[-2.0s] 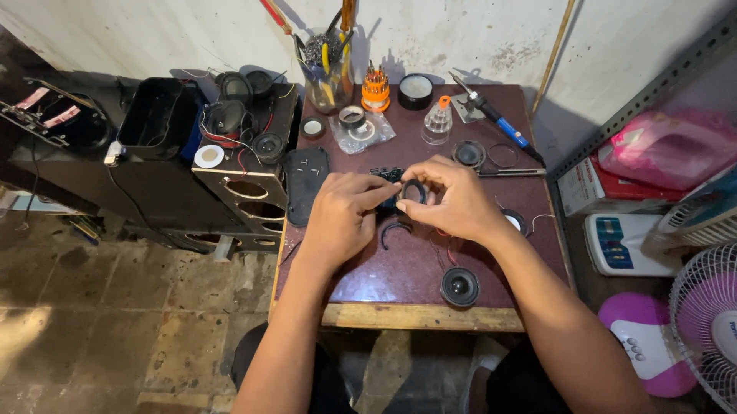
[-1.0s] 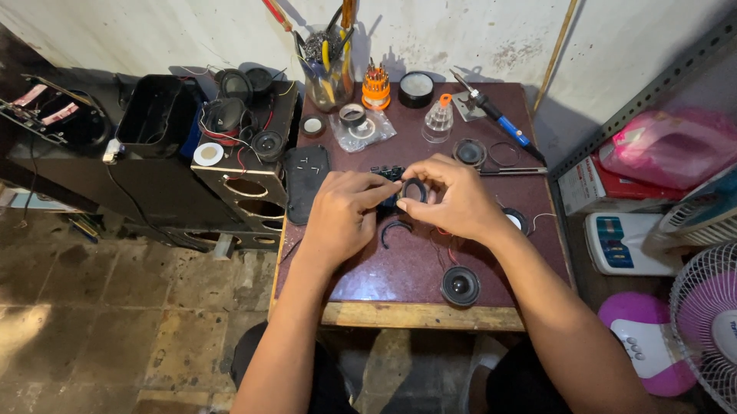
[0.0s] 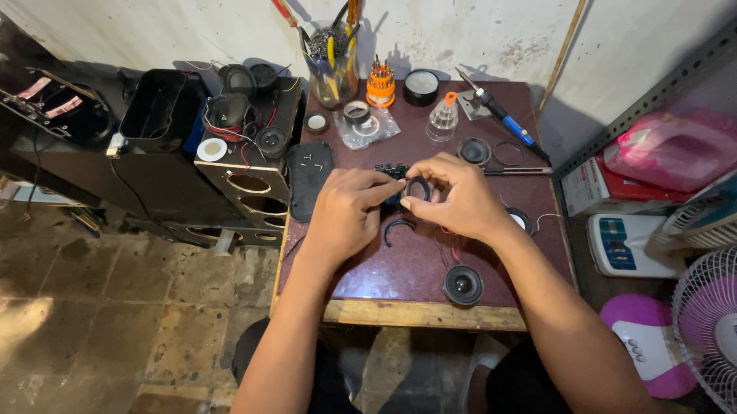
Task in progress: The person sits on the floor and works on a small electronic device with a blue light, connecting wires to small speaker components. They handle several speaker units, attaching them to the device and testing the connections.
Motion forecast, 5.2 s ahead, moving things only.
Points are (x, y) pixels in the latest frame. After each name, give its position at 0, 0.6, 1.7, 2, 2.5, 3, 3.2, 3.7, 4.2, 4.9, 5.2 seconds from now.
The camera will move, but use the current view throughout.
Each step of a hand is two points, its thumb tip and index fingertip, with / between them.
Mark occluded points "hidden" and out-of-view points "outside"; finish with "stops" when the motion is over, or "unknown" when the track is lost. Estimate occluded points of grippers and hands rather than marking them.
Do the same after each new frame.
small black speaker driver with silver back: (418, 191) (418, 190) (418, 191) (418, 191) (418, 190) (418, 190) (418, 190) (417, 190) (417, 191) (450, 157) (362, 119)
left hand: (373, 194)/(403, 188) (373, 194)/(403, 189) (373, 195)/(403, 188) (375, 195)/(403, 189) (375, 195)/(403, 189) (373, 195)/(403, 187) (373, 195)/(402, 189) (378, 197)/(403, 184) (389, 193)/(395, 177) (384, 198)/(391, 191) (383, 199)/(386, 192)
right hand: (408, 202)/(411, 177) (408, 202)/(409, 177) (411, 201)/(410, 178) (409, 202)/(409, 177) (410, 201)/(409, 177) (410, 201)/(409, 177) (410, 201)/(409, 178) (410, 202)/(409, 177) (408, 202)/(409, 179) (458, 166)/(458, 135) (359, 137)/(364, 105)

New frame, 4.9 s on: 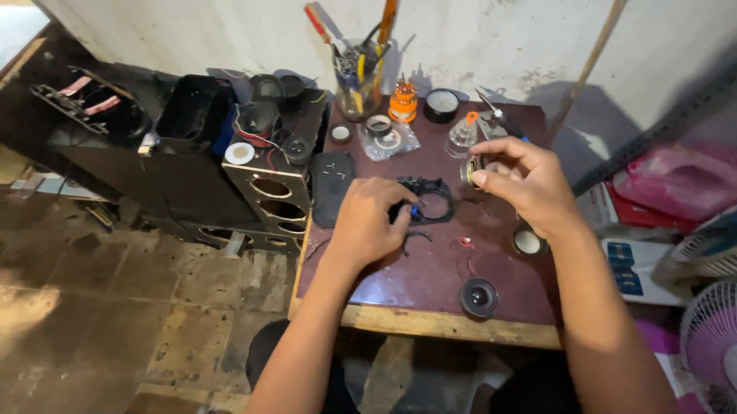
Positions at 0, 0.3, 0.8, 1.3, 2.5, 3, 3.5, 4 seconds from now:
small black speaker driver with silver back: (473, 173) (396, 133) (309, 116) (311, 118) (318, 107) (309, 109) (305, 119) (308, 122)
left hand: (405, 209)/(413, 203) (405, 209)/(408, 203) (398, 212)/(398, 206) (397, 219)/(399, 214) (401, 209)/(404, 207) (399, 215)/(399, 212) (394, 219)/(394, 220) (404, 202)/(409, 197)
right hand: (479, 181)/(480, 152) (387, 149)/(392, 120) (309, 127)/(298, 106) (315, 129)/(306, 113) (308, 111)/(322, 99) (299, 116)/(306, 100) (301, 119)/(306, 104) (385, 128)/(376, 123)

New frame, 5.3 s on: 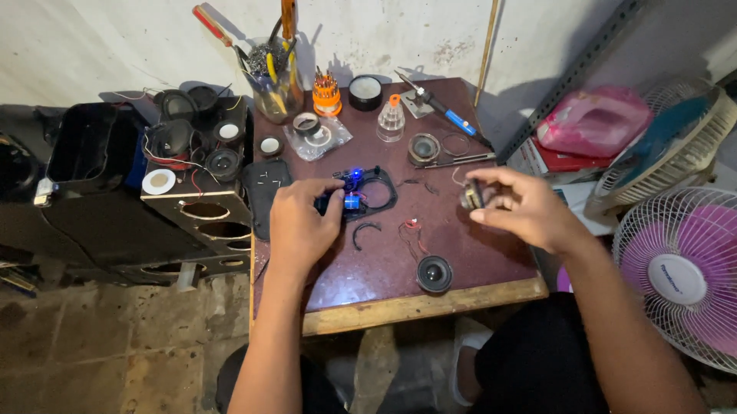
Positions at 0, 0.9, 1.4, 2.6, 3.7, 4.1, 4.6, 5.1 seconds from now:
silver-backed speaker driver with white wire: (473, 197) (460, 193) (470, 203) (478, 222) stops
metal-framed speaker driver with grey cone: (424, 148) (424, 148) (424, 148) (421, 154) (432, 140) (435, 135) (436, 130) (407, 162)
left hand: (338, 192)/(344, 186) (342, 198)/(348, 189) (342, 197)/(347, 191) (340, 198)/(342, 194) (338, 195)/(346, 185) (348, 199)/(351, 183) stops
right hand: (474, 222)/(473, 177) (463, 225)/(458, 167) (478, 228)/(464, 183) (436, 166)/(407, 153) (431, 160)/(426, 120) (432, 149)/(436, 113) (436, 146)/(438, 112) (419, 187)/(410, 142)

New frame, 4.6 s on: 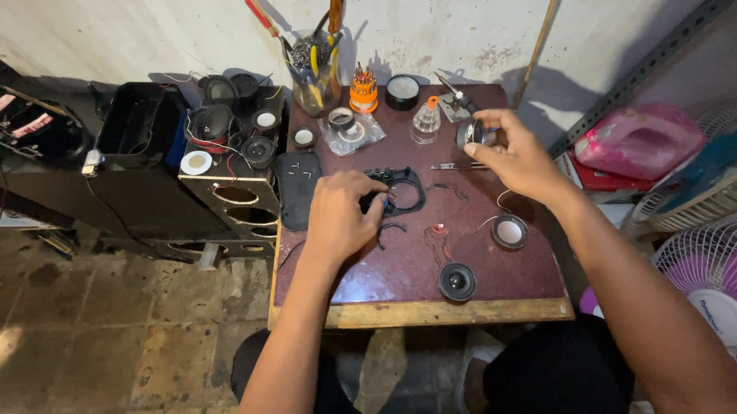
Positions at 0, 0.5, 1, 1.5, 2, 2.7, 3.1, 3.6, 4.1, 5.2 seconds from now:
metal-framed speaker driver with grey cone: (474, 136) (443, 166) (408, 203) (393, 200) (389, 202) (397, 196) (415, 190) (401, 214) (401, 211) (418, 195)
left hand: (379, 198)/(387, 190) (383, 199)/(387, 192) (376, 193)/(380, 186) (376, 193)/(378, 185) (376, 193)/(379, 185) (378, 196)/(379, 189) (380, 194)/(380, 188) (380, 194)/(380, 187) (376, 193)/(380, 187) (369, 188)/(375, 181)
right hand: (472, 152)/(478, 118) (452, 192)/(448, 145) (415, 213)/(401, 183) (403, 210)/(392, 177) (405, 206)/(392, 183) (410, 195)/(399, 176) (430, 186)/(413, 165) (397, 225)/(402, 191) (406, 218)/(412, 192) (432, 208)/(428, 169)

